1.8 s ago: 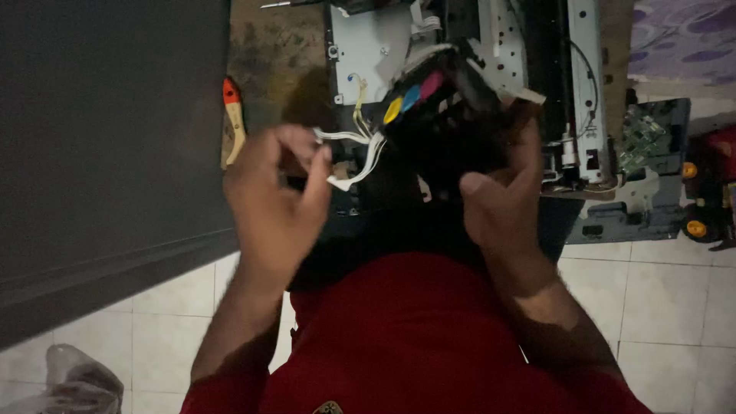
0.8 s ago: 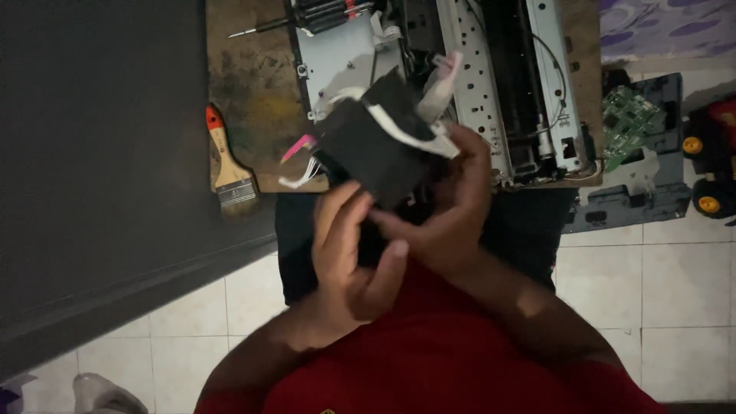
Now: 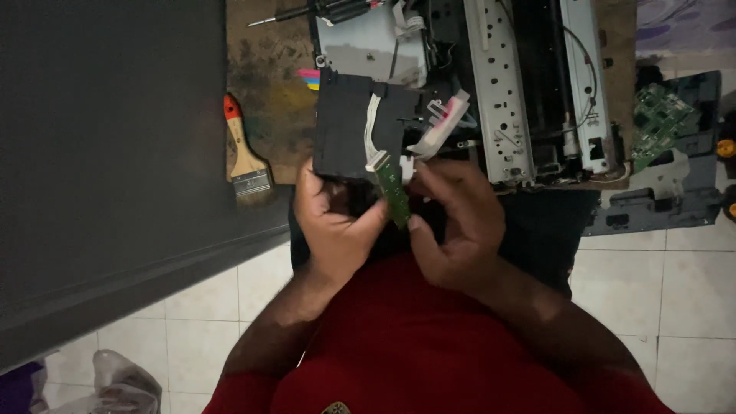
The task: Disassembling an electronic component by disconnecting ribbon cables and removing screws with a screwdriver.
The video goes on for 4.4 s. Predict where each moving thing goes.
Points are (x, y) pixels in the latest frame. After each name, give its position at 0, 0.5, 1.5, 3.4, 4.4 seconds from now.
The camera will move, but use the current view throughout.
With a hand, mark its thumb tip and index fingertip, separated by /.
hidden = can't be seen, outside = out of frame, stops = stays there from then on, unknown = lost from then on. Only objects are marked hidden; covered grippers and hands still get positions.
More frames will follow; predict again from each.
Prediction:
black printer carriage assembly with ribbon cables: (366, 130) (368, 132) (378, 132) (376, 230) (387, 189)
left hand: (397, 193)/(358, 166) (379, 182)/(342, 151) (374, 151)/(354, 136) (341, 265)/(341, 241) (310, 193)/(301, 214)
right hand: (411, 213)/(420, 163) (417, 182)/(412, 159) (423, 173)/(413, 146) (571, 54)/(555, 33) (397, 113)/(378, 109)

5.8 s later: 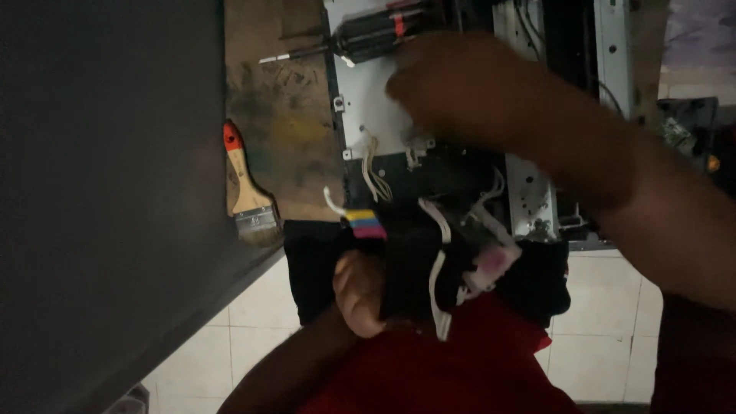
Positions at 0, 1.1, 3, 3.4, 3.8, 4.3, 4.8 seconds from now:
black printer carriage assembly with ribbon cables: (423, 262) (445, 243) (413, 231) stops
black and red screwdriver: (368, 36) (368, 36) (327, 61) (598, 111) (600, 283) (573, 266) (577, 268)
left hand: (378, 284)/(387, 286) (491, 292)/(429, 274) (448, 286)/(389, 244) (445, 284)/(381, 234) (453, 278)/(386, 241) (447, 274)/(377, 232) (448, 278)/(381, 238)
right hand: (422, 131)/(420, 106) (494, 291)/(507, 287) (376, 63)/(308, 55) (654, 205)/(643, 97) (613, 314)/(580, 282) (605, 305)/(542, 277) (598, 308)/(545, 277)

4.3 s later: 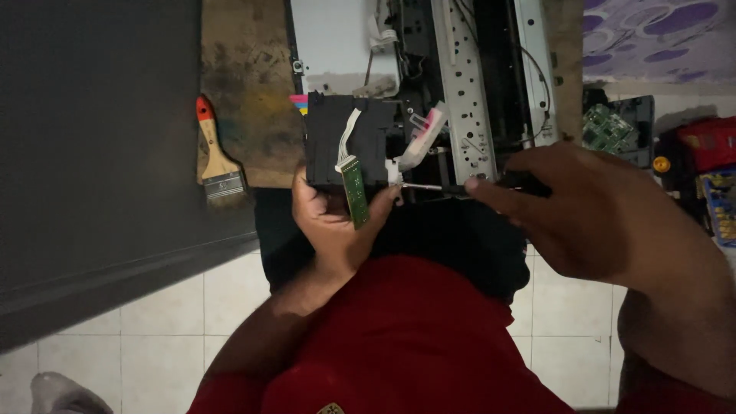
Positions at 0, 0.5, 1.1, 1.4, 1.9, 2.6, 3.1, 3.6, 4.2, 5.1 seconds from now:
black and red screwdriver: (506, 186) (509, 186) (511, 183) (511, 183) (508, 182) (498, 205) (497, 202) (506, 208) (514, 204) (515, 209)
right hand: (535, 220)/(473, 185) (529, 221)/(475, 184) (531, 216)/(470, 180) (535, 216)/(472, 181) (530, 212)/(468, 182) (521, 236)/(471, 180) (515, 226)/(489, 197) (520, 237)/(505, 184) (525, 239)/(527, 171) (519, 249)/(517, 173)

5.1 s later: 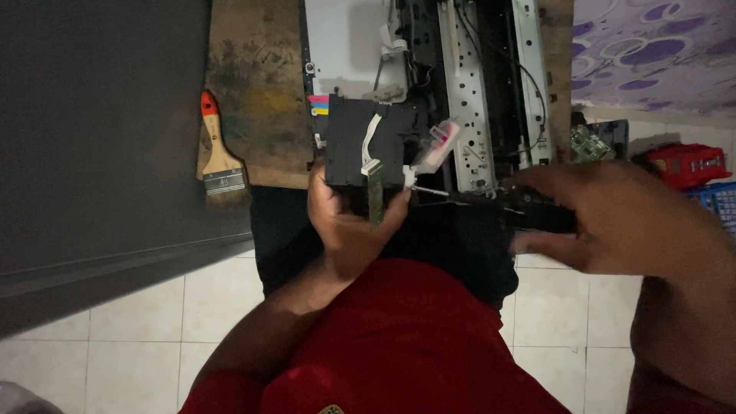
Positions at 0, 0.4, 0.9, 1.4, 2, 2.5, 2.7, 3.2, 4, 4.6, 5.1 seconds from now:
black and red screwdriver: (517, 210) (517, 195) (517, 196) (519, 188) (518, 199) (507, 189) (513, 198) (505, 188) (522, 205) (514, 195) (514, 193)
right hand: (520, 248)/(517, 178) (530, 218)/(519, 170) (530, 228)/(527, 176) (530, 220)/(525, 165) (534, 204)/(511, 173) (527, 216)/(516, 167) (516, 243)/(515, 166) (518, 208)/(503, 161) (526, 247)/(518, 174) (516, 238)/(516, 169) (515, 228)/(511, 167)

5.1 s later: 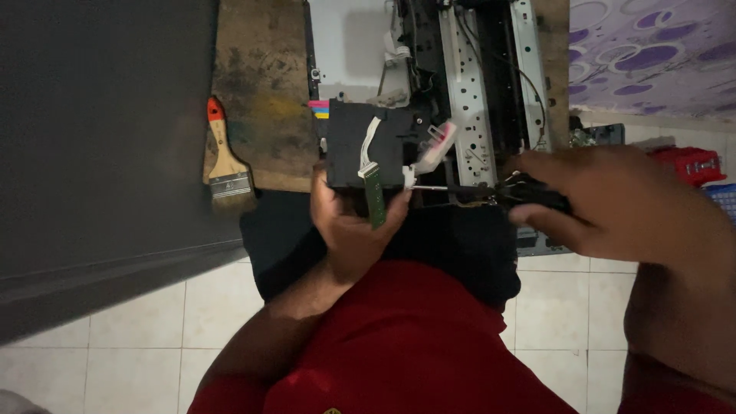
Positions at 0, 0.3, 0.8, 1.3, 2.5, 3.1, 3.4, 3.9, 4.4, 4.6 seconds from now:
black printer carriage assembly with ribbon cables: (373, 146) (373, 145) (372, 145) (377, 146) (371, 165) (368, 183) (378, 239) (393, 227) (407, 258) (401, 257)
black and red screwdriver: (515, 193) (518, 198) (513, 194) (511, 201) (585, 94) (558, 113) stops
left hand: (404, 193)/(338, 158) (404, 195)/(344, 158) (404, 192)/(345, 162) (409, 194)/(346, 156) (398, 215)/(334, 171) (380, 227)/(338, 208) (372, 296)/(360, 286) (359, 258)/(360, 270) (372, 309)/(371, 278) (379, 318)/(370, 278)
right hand: (516, 228)/(511, 169) (527, 236)/(530, 171) (516, 232)/(505, 170) (519, 228)/(490, 190) (591, 54)/(581, 85) (553, 87)/(563, 100) (579, 71)/(591, 75) (426, 109)/(411, 92) (354, 132)/(356, 128) (368, 133)/(352, 129)

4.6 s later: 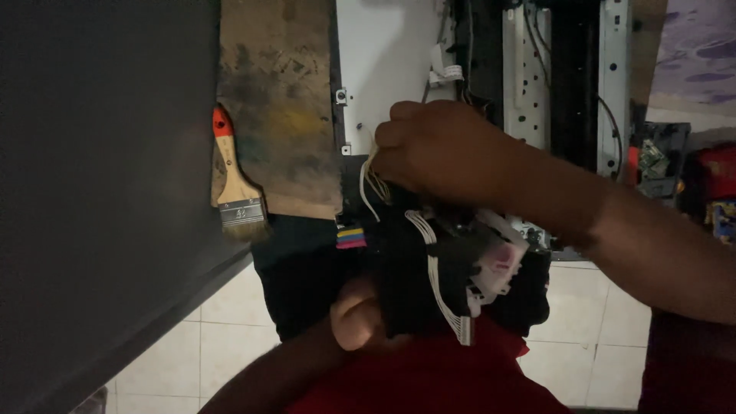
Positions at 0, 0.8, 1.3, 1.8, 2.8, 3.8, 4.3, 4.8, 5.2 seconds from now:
black printer carriage assembly with ribbon cables: (423, 270) (409, 211) (423, 201) (416, 204) (398, 202) stops
small metal screw: hidden (508, 231) (491, 252) (484, 250) (464, 240) (464, 239) (477, 243) (474, 240) (483, 244)
left hand: (396, 333)/(389, 290) (405, 263)/(365, 216) (415, 246)/(387, 216) (412, 245)/(387, 222) (399, 251)/(376, 233) (400, 251)/(357, 217) (404, 253)/(366, 220) stops
right hand: (404, 173)/(384, 167) (519, 244)/(509, 233) (492, 253)/(500, 240) (488, 252)/(495, 239) (460, 251)/(481, 234) (477, 244)/(472, 255) (482, 246)/(481, 249) (485, 246)/(475, 245) (489, 245)/(485, 254)

